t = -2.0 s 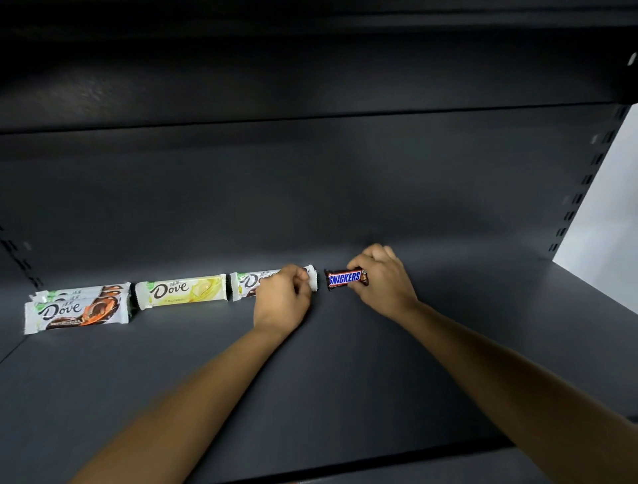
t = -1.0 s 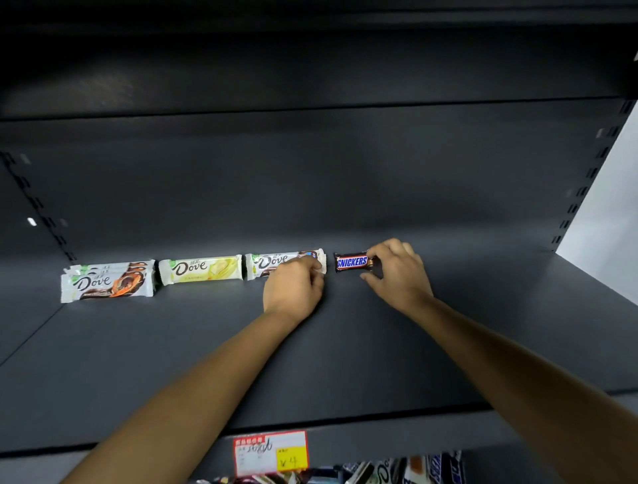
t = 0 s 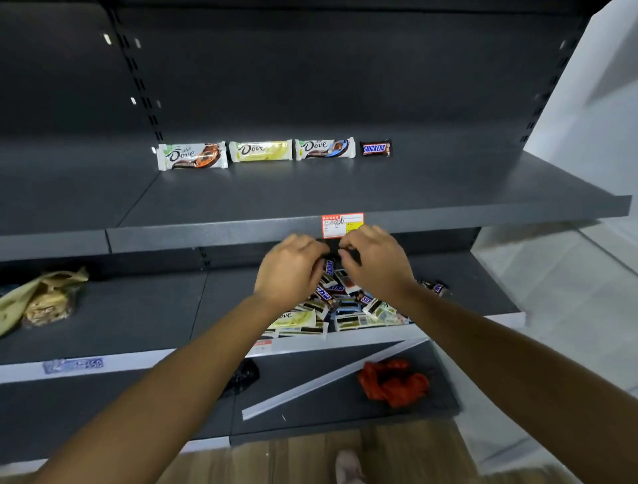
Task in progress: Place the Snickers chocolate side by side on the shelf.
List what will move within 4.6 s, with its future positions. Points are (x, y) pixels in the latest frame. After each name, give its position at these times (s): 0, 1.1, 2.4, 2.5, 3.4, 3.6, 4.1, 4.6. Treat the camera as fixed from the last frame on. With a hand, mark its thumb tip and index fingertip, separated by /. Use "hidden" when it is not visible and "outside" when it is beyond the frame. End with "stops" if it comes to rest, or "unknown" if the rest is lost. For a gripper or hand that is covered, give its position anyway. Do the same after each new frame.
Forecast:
large Snickers bar: (325, 295) (321, 290) (320, 198) (318, 169) (314, 150) (313, 151) (305, 150) (306, 151)
yellow Dove bar: (292, 320) (295, 319) (284, 224) (281, 201) (263, 151) stops
left hand: (319, 261)/(325, 252) (283, 318)/(291, 300) (265, 240)/(267, 214) (261, 222)/(264, 190) (246, 177)/(253, 159) (244, 173)/(251, 155) (255, 167)/(254, 151) (257, 168)/(253, 152)
right hand: (344, 250)/(345, 248) (321, 296)/(330, 289) (327, 219)/(332, 197) (326, 190)/(330, 169) (321, 156)/(319, 140) (320, 157)/(318, 140) stops

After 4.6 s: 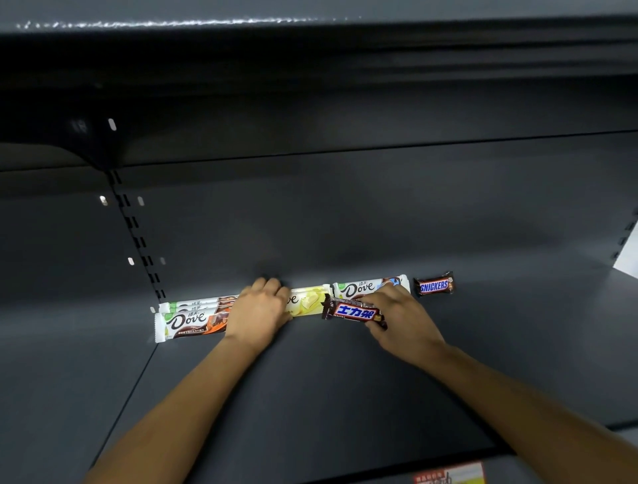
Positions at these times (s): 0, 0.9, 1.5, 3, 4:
large Snickers bar: (354, 311) (453, 268) (511, 279) (509, 277) (496, 277)
left hand: (285, 325)/(279, 304) (454, 292)/(456, 271) (503, 294)/(496, 273) (489, 284)/(489, 282) (483, 285)/(478, 279)
right hand: (365, 316)/(360, 293) (458, 286)/(444, 267) (523, 283)/(521, 259) (520, 286)/(512, 270) (506, 287)/(498, 270)

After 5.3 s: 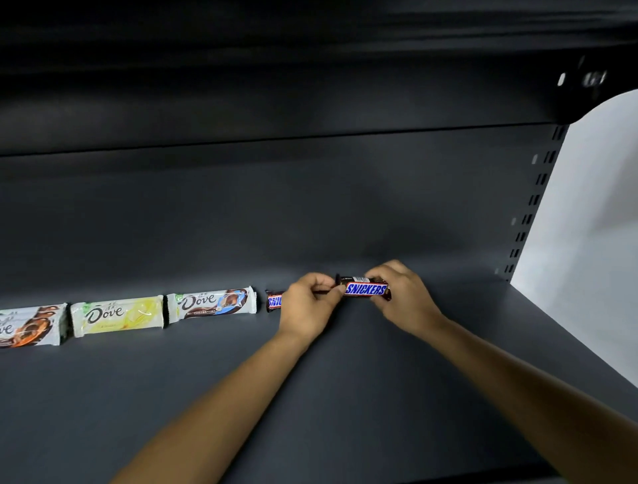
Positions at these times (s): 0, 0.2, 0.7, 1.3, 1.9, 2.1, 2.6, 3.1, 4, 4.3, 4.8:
small Snickers bar: (279, 300) (279, 300) (279, 300) (279, 300) (279, 300) (279, 300) (279, 300) (279, 300) (279, 300) (279, 300) (296, 298)
large Snickers bar: (364, 288) (362, 292) (359, 292) (362, 288) (358, 290) (357, 291) (355, 292) (347, 267) (352, 293) (350, 294) (347, 294)
left hand: (340, 288)/(335, 283) (335, 292)/(337, 291) (338, 296)/(332, 275) (340, 288)/(341, 277) (332, 295)/(332, 272) (319, 296)/(319, 278) (307, 304)/(306, 293) (348, 279)/(347, 271) (327, 296)/(326, 279) (317, 297)/(323, 276) (294, 305)/(305, 283)
right hand: (374, 299)/(367, 279) (371, 301)/(366, 279) (376, 300)/(376, 284) (378, 294)/(375, 279) (378, 297)/(375, 279) (377, 295)/(375, 276) (369, 299)/(369, 281) (348, 290)/(358, 278) (369, 298)/(367, 283) (365, 296)/(367, 284) (362, 295)/(365, 284)

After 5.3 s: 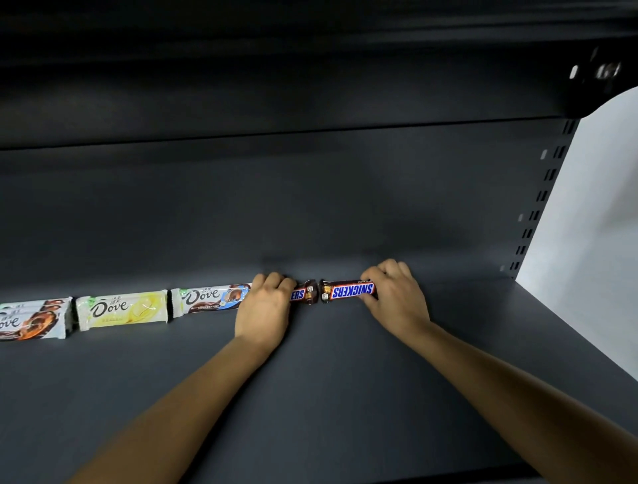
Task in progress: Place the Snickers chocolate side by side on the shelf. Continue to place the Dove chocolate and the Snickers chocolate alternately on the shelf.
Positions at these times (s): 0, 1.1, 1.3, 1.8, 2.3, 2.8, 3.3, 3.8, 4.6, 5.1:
white and orange Dove bar: hidden outside outside outside outside outside outside outside outside (60, 452)
left hand: (277, 310)/(288, 293) (273, 359)/(274, 337) (240, 428)/(238, 397) outside outside outside outside outside outside outside/(1, 409)
right hand: (363, 297)/(367, 283) (331, 338)/(336, 324) (286, 405)/(297, 379) outside outside outside outside outside outside outside/(46, 407)

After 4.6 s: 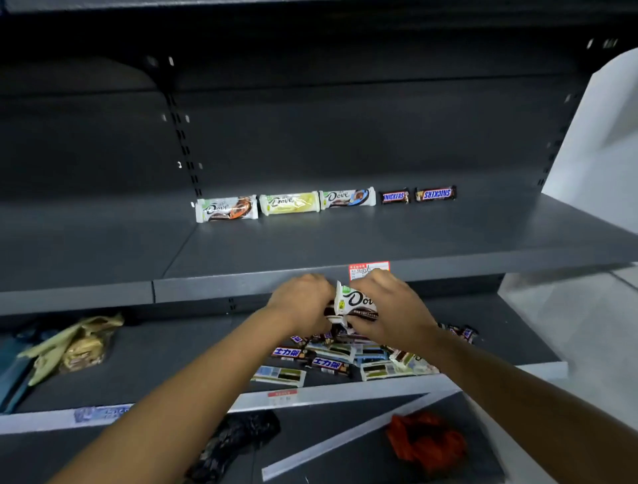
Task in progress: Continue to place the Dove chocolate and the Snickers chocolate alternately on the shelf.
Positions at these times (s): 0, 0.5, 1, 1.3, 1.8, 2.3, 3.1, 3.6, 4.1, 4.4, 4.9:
white and blue Dove bar: (324, 315) (285, 222) (267, 189) (263, 193) (267, 192) (268, 185) (272, 199) (295, 204) (340, 199) (353, 196) (351, 197)
white and orange Dove bar: (365, 302) (343, 225) (327, 212) (320, 211) (316, 211) (318, 212) (322, 203) (364, 212) (406, 211) stops
left hand: (329, 322)/(329, 304) (296, 234)/(309, 208) (269, 204)/(266, 178) (257, 205)/(246, 184) (267, 203)/(261, 182) (278, 199)/(278, 190) (289, 219)/(284, 194) (298, 221)/(297, 195) (339, 209)/(343, 190) (349, 205)/(357, 187) (345, 203)/(347, 190)
right hand: (351, 319)/(353, 291) (328, 237)/(329, 209) (314, 222)/(316, 201) (304, 220)/(304, 198) (300, 220)/(302, 202) (298, 217)/(305, 201) (303, 211)/(293, 181) (349, 220)/(336, 192) (389, 217)/(378, 192) (391, 230)/(377, 204) (390, 227)/(377, 199)

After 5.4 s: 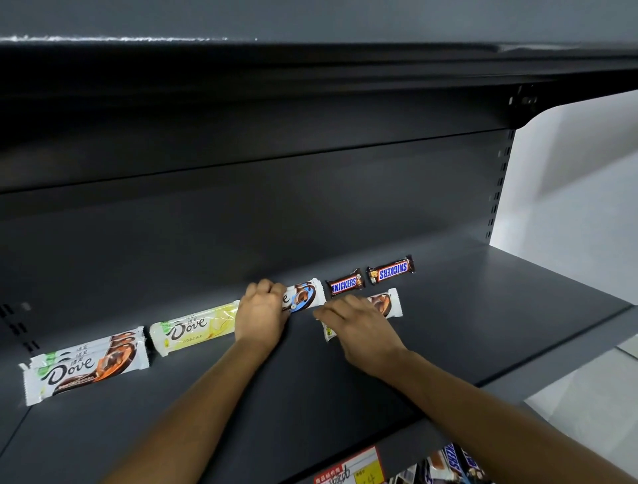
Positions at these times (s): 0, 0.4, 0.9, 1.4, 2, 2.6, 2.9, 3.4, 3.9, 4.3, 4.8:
white and orange Dove bar: (363, 313) (346, 308) (254, 302) (182, 325) (83, 346) (84, 376) (90, 371) (88, 372) (81, 373) (79, 381) (79, 381)
left hand: (287, 305)/(284, 285) (287, 315)/(284, 289) (259, 331)/(236, 280) (181, 355)/(163, 317) (83, 354)/(80, 366) (61, 404)/(59, 363) (64, 404)/(64, 361) (59, 399)/(58, 363) (62, 400)/(55, 361) (143, 420)/(143, 384) outside
right hand: (347, 351)/(318, 319) (332, 338)/(300, 312) (235, 288)/(256, 255) (170, 299)/(199, 287) (121, 373)/(125, 318) (134, 375)/(122, 338) (136, 374)/(133, 341) (137, 366)/(141, 341) (139, 382)/(150, 358) (173, 412)/(186, 389) outside

